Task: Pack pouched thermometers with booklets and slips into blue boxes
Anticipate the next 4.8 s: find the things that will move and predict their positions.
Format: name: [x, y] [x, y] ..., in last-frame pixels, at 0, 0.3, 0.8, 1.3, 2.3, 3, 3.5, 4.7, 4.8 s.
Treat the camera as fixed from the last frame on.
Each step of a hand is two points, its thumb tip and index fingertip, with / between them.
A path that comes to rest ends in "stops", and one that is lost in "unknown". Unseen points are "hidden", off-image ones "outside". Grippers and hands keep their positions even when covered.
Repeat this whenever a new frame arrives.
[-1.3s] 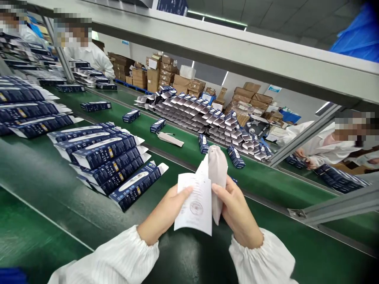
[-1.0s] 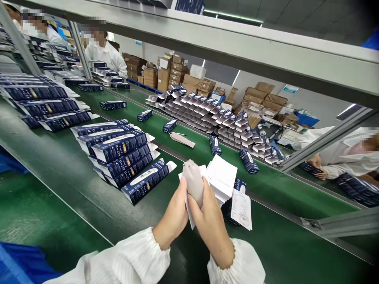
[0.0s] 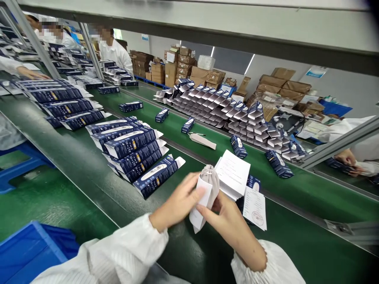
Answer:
grey drawstring pouch: [210, 181] [231, 184] [260, 188] [323, 174] [241, 200] hidden hidden hidden hidden
white booklet with stamped slip: [201, 204] [217, 202] [247, 199] [293, 197] hidden hidden hidden hidden hidden
blue thermometer box: [158, 175] [168, 167] [223, 215] [234, 195] [232, 204] [231, 200] [233, 202] [229, 203] [230, 203]
left hand: [201, 183]/[205, 169] [170, 169]/[162, 155] [231, 221]/[220, 204] [240, 213]/[234, 185] [243, 213]/[237, 187] [231, 200]/[239, 190] [231, 211]/[242, 204] [238, 220]/[236, 191] [238, 219]/[236, 190]
right hand: [201, 204]/[201, 191] [216, 200]/[219, 187] [245, 202]/[247, 188] [294, 192]/[283, 184] [260, 198]/[247, 196] [242, 202]/[243, 188] [241, 212]/[242, 199] [252, 223]/[242, 213] [252, 226]/[242, 214]

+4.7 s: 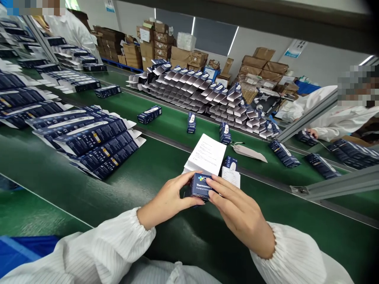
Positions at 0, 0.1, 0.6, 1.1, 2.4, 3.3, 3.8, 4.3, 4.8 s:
blue thermometer box: [200, 187] [200, 187] [199, 187] [203, 185] [209, 186] [201, 190] [212, 188] [215, 189] [212, 195]
grey drawstring pouch: [249, 152] [249, 152] [249, 152] [249, 152] [293, 207] [298, 220] [301, 228] stops
left hand: [205, 202]/[205, 175] [205, 201]/[205, 174] [204, 203]/[208, 175] [204, 200]/[205, 175] [212, 201]/[210, 172] [213, 205]/[210, 171] [202, 193]/[205, 170] [209, 191]/[216, 173] [206, 209]/[217, 194]
right hand: [217, 203]/[206, 196] [217, 205]/[205, 196] [216, 201]/[207, 194] [240, 186]/[236, 169] [267, 201]/[255, 184] [226, 195]/[216, 193] [221, 184]/[214, 169] [220, 193]/[223, 178] [219, 206]/[219, 187]

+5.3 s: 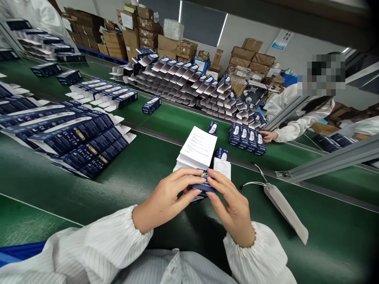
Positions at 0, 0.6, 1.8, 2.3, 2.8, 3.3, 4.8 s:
blue thermometer box: [203, 185] [202, 184] [201, 183] [198, 190] [237, 142] [234, 127] hidden
bunch of open blue boxes: [104, 94] [104, 94] [104, 94] [104, 94] [104, 94] [104, 94] [181, 112]
left hand: [196, 192]/[208, 183] [200, 189]/[205, 187] [196, 192]/[207, 185] [204, 204]/[196, 164] [176, 153]/[181, 145] [176, 118]/[177, 113] unknown
right hand: [211, 194]/[209, 179] [214, 195]/[212, 190] [215, 199]/[204, 194] [196, 205]/[197, 179] [247, 138]/[245, 142] [234, 139]/[232, 137] [188, 118]/[188, 119]

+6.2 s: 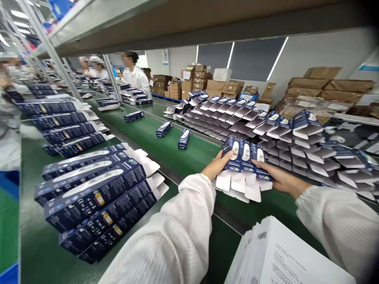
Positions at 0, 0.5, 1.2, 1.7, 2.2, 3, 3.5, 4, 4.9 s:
bunch of open blue boxes: [243, 164] [219, 151] [167, 242] [145, 192] stops
blue thermometer box: hidden hidden outside [141, 263] stops
right hand: [250, 163]/[246, 164] [246, 166]/[221, 132] outside/[119, 220] unknown

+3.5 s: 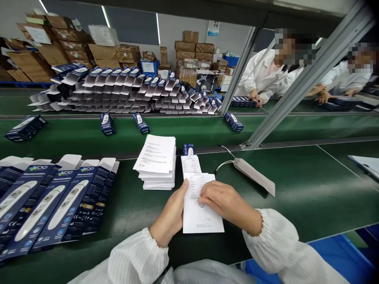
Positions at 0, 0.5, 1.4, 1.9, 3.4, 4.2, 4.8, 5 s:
grey drawstring pouch: [254, 175] [248, 165] [263, 174] [207, 169] [140, 183] [171, 114] [127, 172] [120, 193]
blue thermometer box: [70, 205] [70, 205] [70, 205] [70, 205] [76, 200] [131, 202] [103, 216] [96, 226]
white instruction booklet: [203, 211] [212, 215] [222, 212] [176, 200] [136, 214] [171, 154] [121, 192] [115, 205]
white slip with red stamp: [200, 193] [208, 202] [220, 205] [180, 190] hidden hidden hidden hidden
left hand: [192, 180]/[201, 181] [206, 193]/[207, 190] [222, 190]/[228, 192] [174, 178]/[181, 170] [92, 200]/[89, 182] [159, 201]/[149, 177] [156, 193]/[149, 173] [158, 199]/[151, 176]
right hand: [200, 200]/[204, 205] [246, 168]/[241, 167] [279, 184]/[259, 167] [199, 178]/[198, 166] [142, 209]/[146, 192] [174, 151]/[174, 145] [146, 180]/[148, 153] [140, 188]/[137, 181]

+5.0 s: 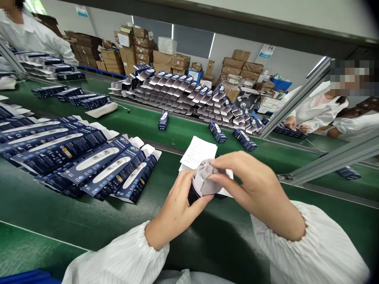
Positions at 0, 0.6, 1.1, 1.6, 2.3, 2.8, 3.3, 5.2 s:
grey drawstring pouch: [207, 175] [205, 192] hidden hidden hidden hidden hidden hidden
blue thermometer box: [197, 193] [205, 196] [207, 189] [205, 191] [246, 147] [270, 140] [270, 140] hidden
white instruction booklet: hidden [201, 155] [201, 155] [201, 155] [203, 149] [206, 152] [221, 201] hidden
white slip with red stamp: hidden [226, 179] [226, 179] [226, 179] [226, 179] [229, 178] [229, 171] hidden
left hand: [209, 193]/[206, 171] [194, 195]/[195, 175] [200, 211]/[208, 197] [195, 206]/[203, 205] [215, 173]/[213, 158] [215, 154]/[211, 151] [218, 185]/[220, 188] unknown
right hand: [211, 178]/[207, 171] [213, 188]/[205, 176] [208, 210]/[207, 189] [213, 208]/[207, 205] [259, 150]/[255, 153] [231, 187]/[230, 177] [228, 184]/[226, 187] [176, 129]/[175, 131]

